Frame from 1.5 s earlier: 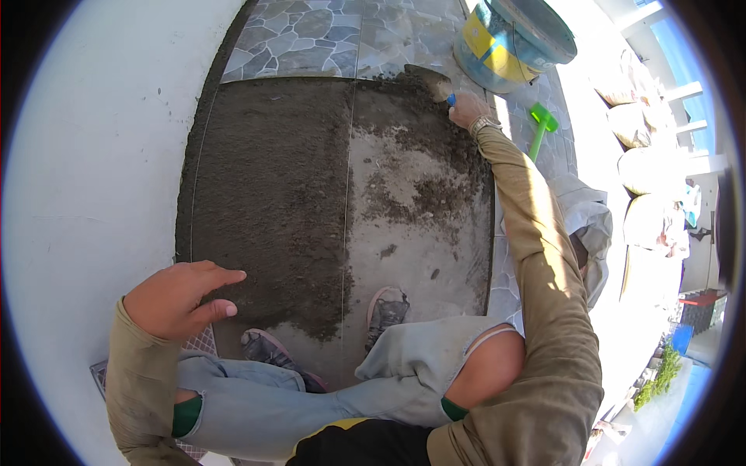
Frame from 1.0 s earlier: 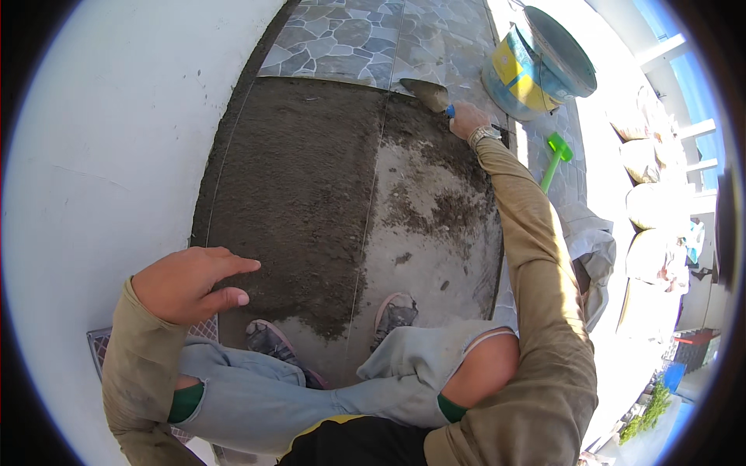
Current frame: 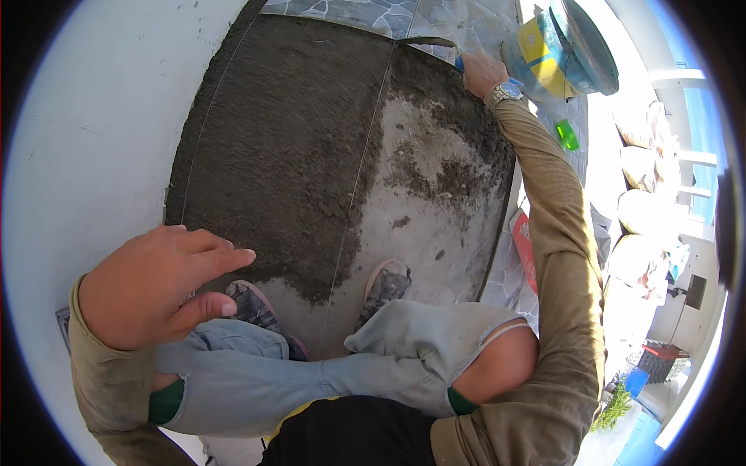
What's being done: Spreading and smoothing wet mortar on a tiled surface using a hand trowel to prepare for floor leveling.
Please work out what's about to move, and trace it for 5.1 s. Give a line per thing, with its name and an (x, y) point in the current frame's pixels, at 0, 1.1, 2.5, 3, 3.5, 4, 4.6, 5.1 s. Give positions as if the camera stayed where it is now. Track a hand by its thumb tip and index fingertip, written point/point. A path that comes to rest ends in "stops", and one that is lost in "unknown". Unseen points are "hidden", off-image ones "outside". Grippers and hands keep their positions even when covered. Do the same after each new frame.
blue-handled pointed trowel: (449, 45) (529, 96) (504, 162) (492, 170) (476, 218) (450, 217) (425, 213) (418, 224)
left hand: (229, 313)/(240, 261) (221, 298)/(234, 247) (243, 312)/(257, 262) (248, 307)/(267, 256) (250, 12)/(248, 14) (304, 17)/(290, 29) (236, 58)/(240, 55) (235, 63)/(240, 60)
right hand: (469, 70)/(468, 61) (542, 117)/(539, 109) (490, 183)/(500, 182) (482, 203)/(492, 197) (455, 242)/(468, 236) (432, 246)/(444, 239) (396, 249)/(405, 244) (404, 254)/(410, 251)

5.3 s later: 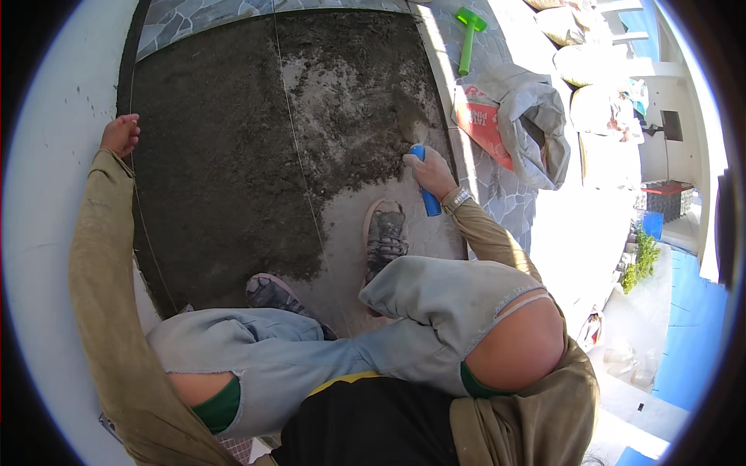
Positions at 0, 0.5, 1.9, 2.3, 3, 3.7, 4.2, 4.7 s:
blue-handled pointed trowel: (416, 132) (414, 160) (428, 149) (425, 151) (422, 141) (372, 119) (320, 99) (353, 158)
left hand: (134, 121)/(137, 116) (134, 119)/(137, 113) (126, 128)/(128, 123) (125, 127)/(128, 123) (124, 130)/(126, 125) (119, 134)/(123, 131) (123, 122)/(126, 118) (115, 139)/(118, 135)
right hand: (406, 161)/(413, 166) (413, 187)/(423, 185) (429, 176)/(437, 170) (434, 174)/(444, 172) (426, 150)/(424, 166) (399, 137)/(401, 123) (339, 102)/(347, 116) (383, 171)/(387, 159)

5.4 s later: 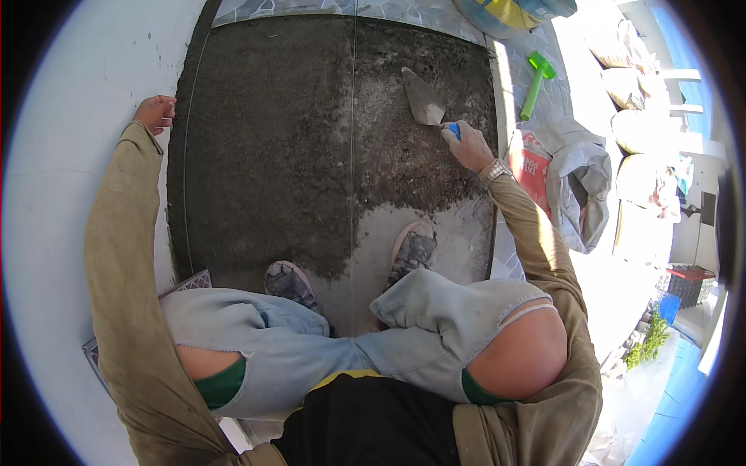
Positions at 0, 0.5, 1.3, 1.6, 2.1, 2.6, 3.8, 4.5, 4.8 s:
blue-handled pointed trowel: (432, 113) (424, 141) (441, 136) (422, 100) (399, 149) (379, 157) (374, 66) (369, 179) (368, 191)
left hand: (172, 103)/(174, 102) (170, 102)/(174, 100) (181, 98)/(185, 96) (185, 97)/(189, 95) (189, 97)/(192, 96) (185, 73)/(190, 68) (342, 290)/(358, 271) (317, 301)/(339, 284) (323, 308)/(347, 289)
right hand: (440, 135)/(449, 131) (445, 162)/(445, 156) (459, 155)/(471, 150) (432, 106)/(435, 125) (422, 160)/(430, 160) (400, 171)/(407, 163) (388, 84)/(394, 81) (397, 174)/(403, 167) (398, 193)/(407, 183)

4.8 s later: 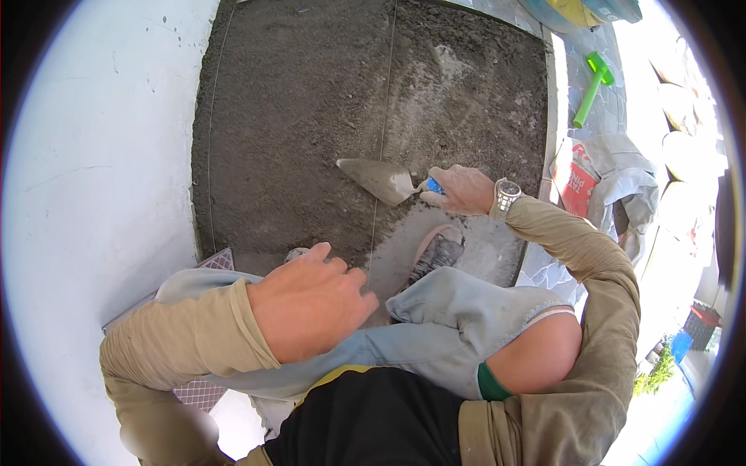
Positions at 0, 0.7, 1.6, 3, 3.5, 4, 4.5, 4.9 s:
blue-handled pointed trowel: (399, 185) (396, 167) (472, 53) (455, 67) (426, 42) (410, 66) (415, 33) (417, 25)
left hand: (327, 320)/(354, 302) (333, 313)/(360, 295) (331, 260)/(350, 245) (335, 268)/(352, 252) (350, 266)/(365, 250) (344, 269)/(364, 253) (348, 259)/(361, 243) (335, 255)/(353, 236)
right hand: (430, 192)/(441, 181) (434, 178)/(434, 165) (478, 70)/(488, 81) (476, 87)/(485, 83) (433, 56)/(444, 74) (430, 85)/(441, 80) (427, 44)/(439, 45) (436, 36)/(434, 34)

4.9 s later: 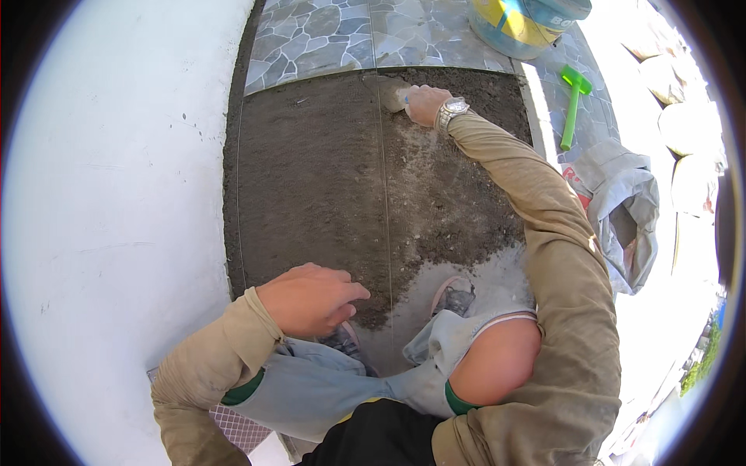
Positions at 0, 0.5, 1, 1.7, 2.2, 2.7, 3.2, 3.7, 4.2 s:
blue-handled pointed trowel: (397, 98) (413, 105) (439, 100) (497, 125) (526, 109) (513, 108) (496, 105) (501, 105) (517, 111)
left hand: (346, 313)/(361, 298) (354, 325)/(368, 311) (347, 320)/(361, 305) (347, 329)/(363, 312) (353, 325)/(366, 308) stops
right hand: (415, 105)/(414, 102) (429, 116)/(430, 113) (445, 111)/(456, 107) (502, 140)/(509, 155) (525, 113)/(530, 127) (513, 115)/(520, 127) (500, 116)/(509, 120) (509, 119)/(516, 118) (528, 132)/(532, 135)

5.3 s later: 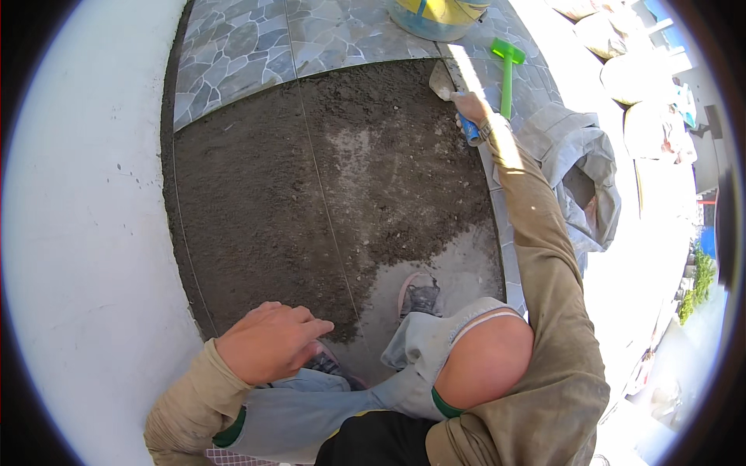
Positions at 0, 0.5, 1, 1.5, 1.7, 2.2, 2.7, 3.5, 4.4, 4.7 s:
blue-handled pointed trowel: (444, 90) (432, 96) (418, 112) (458, 110) (470, 153) (455, 177) (468, 193) (475, 213) (475, 246) (473, 284)
left hand: (317, 349)/(328, 329) (316, 351)/(328, 329) (313, 350)/(321, 329) (324, 367)/(335, 345) (320, 381)/(340, 359) (318, 393)/(341, 369) (339, 396)/(369, 380) (331, 424)/(359, 406) stops
right hand: (450, 94)/(454, 112) (427, 103)/(434, 123) (422, 128)/(436, 129) (458, 125)/(469, 128) (475, 159)/(487, 165) (456, 200)/(470, 201) (468, 218)/(479, 223) (476, 240)/(487, 242) (485, 275)/(486, 277) (473, 306)/(472, 315)

